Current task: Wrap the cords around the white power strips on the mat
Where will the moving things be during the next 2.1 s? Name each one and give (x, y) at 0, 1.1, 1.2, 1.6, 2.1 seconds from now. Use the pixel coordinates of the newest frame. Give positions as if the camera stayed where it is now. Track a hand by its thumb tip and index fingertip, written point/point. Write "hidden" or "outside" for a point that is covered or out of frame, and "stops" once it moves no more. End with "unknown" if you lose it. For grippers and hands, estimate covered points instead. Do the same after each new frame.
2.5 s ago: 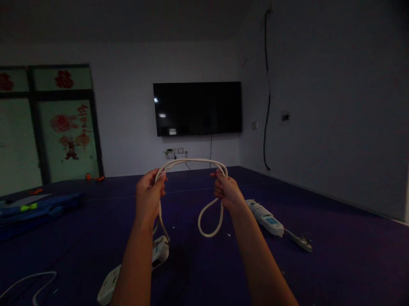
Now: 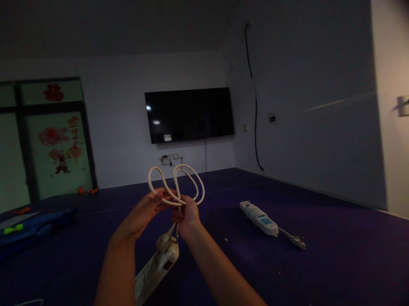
right hand: (179, 196)/(175, 198) (166, 198)/(164, 212) (165, 197)/(165, 213) (172, 196)/(170, 210) (172, 200)/(170, 213)

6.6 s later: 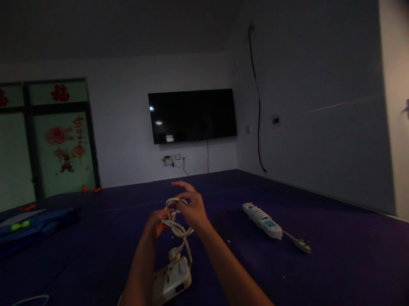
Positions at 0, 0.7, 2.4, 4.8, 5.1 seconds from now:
white power strip with cream cord: (165, 282) (169, 264) (161, 279) (170, 268) (170, 271)
right hand: (176, 203)/(169, 205) (199, 187)/(197, 183) (195, 186)/(197, 184) (185, 199)/(175, 202) (189, 195)/(181, 194)

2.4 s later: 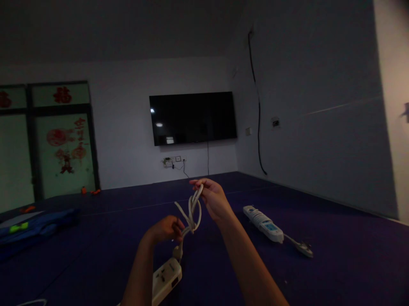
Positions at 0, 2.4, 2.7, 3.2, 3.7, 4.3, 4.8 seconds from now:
white power strip with cream cord: (161, 282) (170, 272) (170, 274) (168, 276) (162, 280) (162, 281) (162, 276)
right hand: (195, 188)/(197, 187) (186, 201)/(176, 204) (190, 197)/(182, 196) (193, 188)/(185, 179) (189, 213)/(183, 208) (175, 235)/(177, 235) (179, 223)/(178, 229)

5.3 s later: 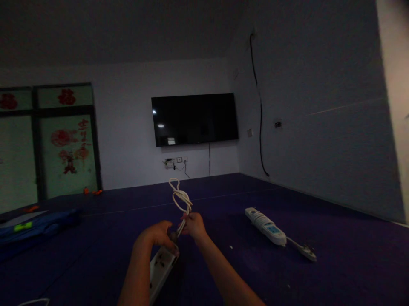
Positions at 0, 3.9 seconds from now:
white power strip with cream cord: (160, 270) (89, 274)
left hand: (174, 257)/(177, 232) (123, 243)/(122, 249)
right hand: (181, 213)/(180, 221) (186, 233)/(185, 243)

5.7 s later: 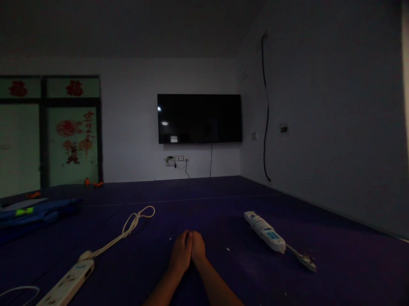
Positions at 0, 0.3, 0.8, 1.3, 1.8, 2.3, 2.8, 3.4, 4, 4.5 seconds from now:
right hand: (191, 236)/(185, 240) (191, 236)/(185, 239) (191, 236)/(185, 240) (191, 237)/(184, 239) (191, 236)/(185, 240) (191, 237)/(184, 240) (191, 236)/(184, 239) (190, 235)/(184, 241) (224, 207)/(221, 213) (254, 234)/(260, 218)

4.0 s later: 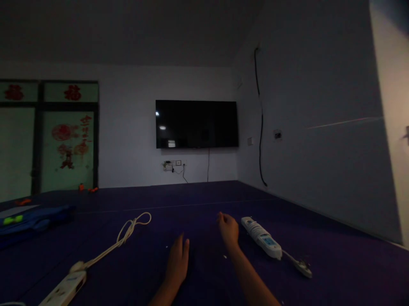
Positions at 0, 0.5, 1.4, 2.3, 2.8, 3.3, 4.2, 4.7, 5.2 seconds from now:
white and blue power strip wrapped in cord: (261, 237) (258, 234) (256, 184) (212, 180) (206, 176) (198, 178) (167, 175) (174, 175) (201, 179)
left hand: (187, 242)/(184, 236) (190, 245)/(187, 238) (191, 243)/(190, 234) (204, 198)/(201, 209) (195, 198)/(190, 201) (200, 185)/(204, 187) (175, 180)/(177, 190) (183, 183)/(181, 190) (199, 200)/(194, 190)
right hand: (221, 213)/(218, 219) (251, 240)/(257, 224) (248, 185)/(259, 177) (206, 181)/(210, 175) (197, 180)/(203, 171) (194, 180)/(204, 169) (180, 193)/(181, 180) (187, 182)/(184, 177) (193, 183)/(200, 175)

